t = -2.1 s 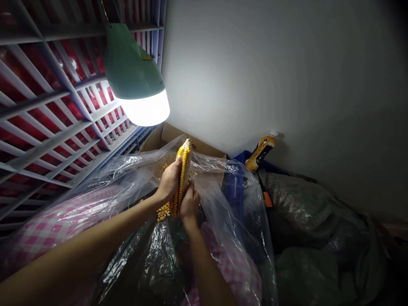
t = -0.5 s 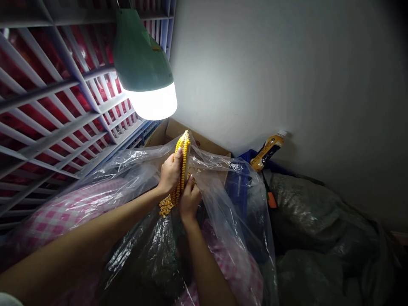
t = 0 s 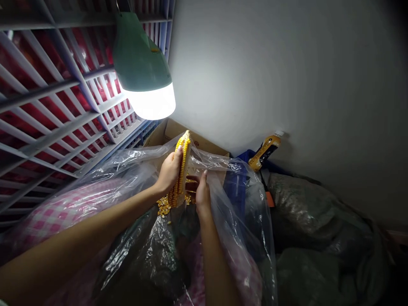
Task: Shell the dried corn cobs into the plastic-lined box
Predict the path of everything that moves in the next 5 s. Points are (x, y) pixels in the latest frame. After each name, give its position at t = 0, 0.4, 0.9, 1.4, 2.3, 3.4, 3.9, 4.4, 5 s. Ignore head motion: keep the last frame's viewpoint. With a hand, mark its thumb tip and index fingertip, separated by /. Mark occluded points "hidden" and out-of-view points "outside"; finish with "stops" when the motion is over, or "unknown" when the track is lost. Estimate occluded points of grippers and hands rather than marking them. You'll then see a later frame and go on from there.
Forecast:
dried yellow corn cob: (180, 170) (191, 176) (192, 175) (196, 177) (200, 181) (202, 185) (202, 191) (200, 180) (195, 179)
left hand: (183, 151)/(187, 158) (186, 164)/(196, 173) (185, 173)/(191, 188) (188, 171)/(197, 185) (194, 175)/(197, 191) (194, 176)/(199, 195) (197, 181)/(200, 199) (193, 172)/(198, 188) (188, 173)/(194, 185)
right hand: (204, 172)/(184, 179) (204, 172)/(186, 179) (205, 173)/(189, 179) (219, 171)/(196, 178) (224, 168)/(206, 170) (232, 170)/(211, 170) (232, 168)/(220, 172) (217, 168)/(205, 170) (201, 174)/(194, 180)

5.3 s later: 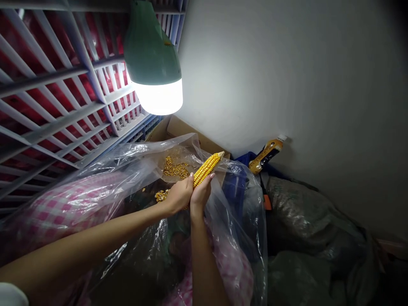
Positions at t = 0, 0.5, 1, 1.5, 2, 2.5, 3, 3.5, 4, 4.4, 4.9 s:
dried yellow corn cob: (200, 178) (197, 177) (194, 160) (181, 166) (183, 171) (182, 170) (179, 166) (179, 168) (178, 170) (177, 171) (182, 174)
left hand: (194, 175)/(196, 185) (190, 172)/(193, 187) (183, 162)/(190, 172) (190, 151)/(185, 153) (196, 159)/(191, 158) (191, 152)/(186, 154) (183, 144)/(180, 148) (183, 146)/(181, 151) (183, 151)/(178, 153) (181, 149)/(178, 154) (192, 161)/(187, 159)
right hand: (212, 174)/(199, 172) (214, 175)/(196, 179) (201, 171)/(188, 172) (193, 175)/(180, 179) (198, 178)/(182, 188) (202, 172)/(184, 179) (203, 174)/(183, 182) (211, 175)/(190, 182) (193, 178)/(182, 187) (210, 174)/(188, 181) (192, 178)/(180, 186)

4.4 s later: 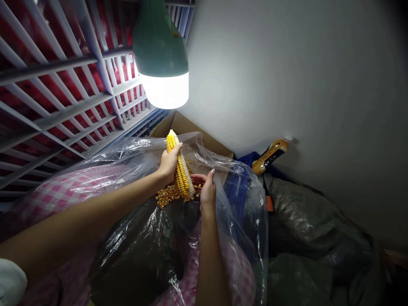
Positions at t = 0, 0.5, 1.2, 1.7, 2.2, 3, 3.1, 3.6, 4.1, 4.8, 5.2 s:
dried yellow corn cob: (180, 166) (184, 169) (184, 172) (186, 164) (184, 168) (183, 169) (183, 168) (183, 165) (185, 165) (200, 176) (194, 181)
left hand: (185, 144)/(181, 149) (195, 157)/(190, 155) (196, 159)/(191, 157) (192, 142)/(189, 147) (195, 141)/(195, 151) (192, 143)/(193, 153) (191, 141)/(192, 151) (187, 136)/(189, 146) (192, 137)/(195, 151) (191, 169)/(196, 181) unknown
right hand: (212, 170)/(190, 177) (194, 173)/(182, 181) (200, 173)/(183, 181) (201, 168)/(184, 172) (199, 170)/(184, 178) (201, 174)/(182, 175) (202, 173)/(182, 174) (203, 174)/(185, 181) (210, 170)/(186, 177) (215, 170)/(198, 175) (214, 171)/(198, 183)

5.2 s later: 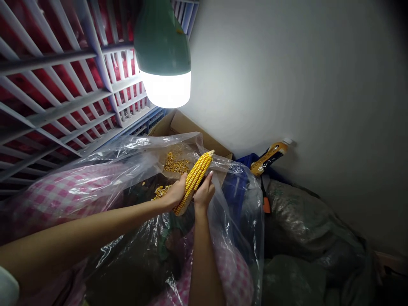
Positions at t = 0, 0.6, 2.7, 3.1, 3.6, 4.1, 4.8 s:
dried yellow corn cob: (193, 182) (195, 184) (205, 186) (204, 192) (202, 192) (204, 191) (200, 185)
right hand: (214, 172)/(197, 184) (219, 174)/(201, 185) (246, 180)/(221, 176) (240, 179)/(224, 177) (237, 179)/(221, 177) (240, 186)/(225, 180) (223, 174)/(207, 172)

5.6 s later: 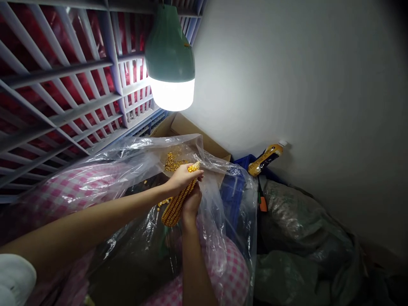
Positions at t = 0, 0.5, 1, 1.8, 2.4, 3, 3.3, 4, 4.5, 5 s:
dried yellow corn cob: (180, 194) (184, 193) (184, 195) (186, 188) (188, 182) (189, 183) (188, 175) (184, 181) (186, 171) (184, 173)
left hand: (204, 172)/(201, 176) (210, 179)/(204, 180) (210, 186)/(205, 187) (210, 173)/(206, 175) (206, 159)/(202, 165) (205, 154)/(201, 162) (202, 149)/(201, 155) (205, 158)/(201, 163) (200, 143)/(197, 149) (200, 143)/(197, 149)
right hand: (196, 183)/(186, 182) (202, 179)/(194, 179) (207, 182)/(193, 180) (203, 177)/(189, 180) (206, 175)/(188, 185) (215, 177)/(193, 184) (207, 176)/(187, 183) (200, 179)/(185, 190) (201, 177)/(184, 187) unknown

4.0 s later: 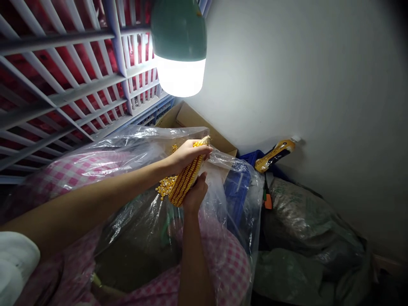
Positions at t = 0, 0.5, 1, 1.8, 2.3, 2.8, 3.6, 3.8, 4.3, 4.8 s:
dried yellow corn cob: (189, 173) (191, 162) (189, 163) (193, 161) (192, 164) (198, 162) (201, 160) (196, 153) (197, 156) (196, 157)
left hand: (212, 149)/(207, 155) (207, 133)/(204, 139) (208, 132)/(204, 138) (207, 144)/(204, 158) (205, 144)/(204, 158) (212, 142)/(211, 159) (211, 143)/(211, 155) (208, 133)/(208, 145) (207, 137)/(207, 149) (207, 139)/(206, 151)

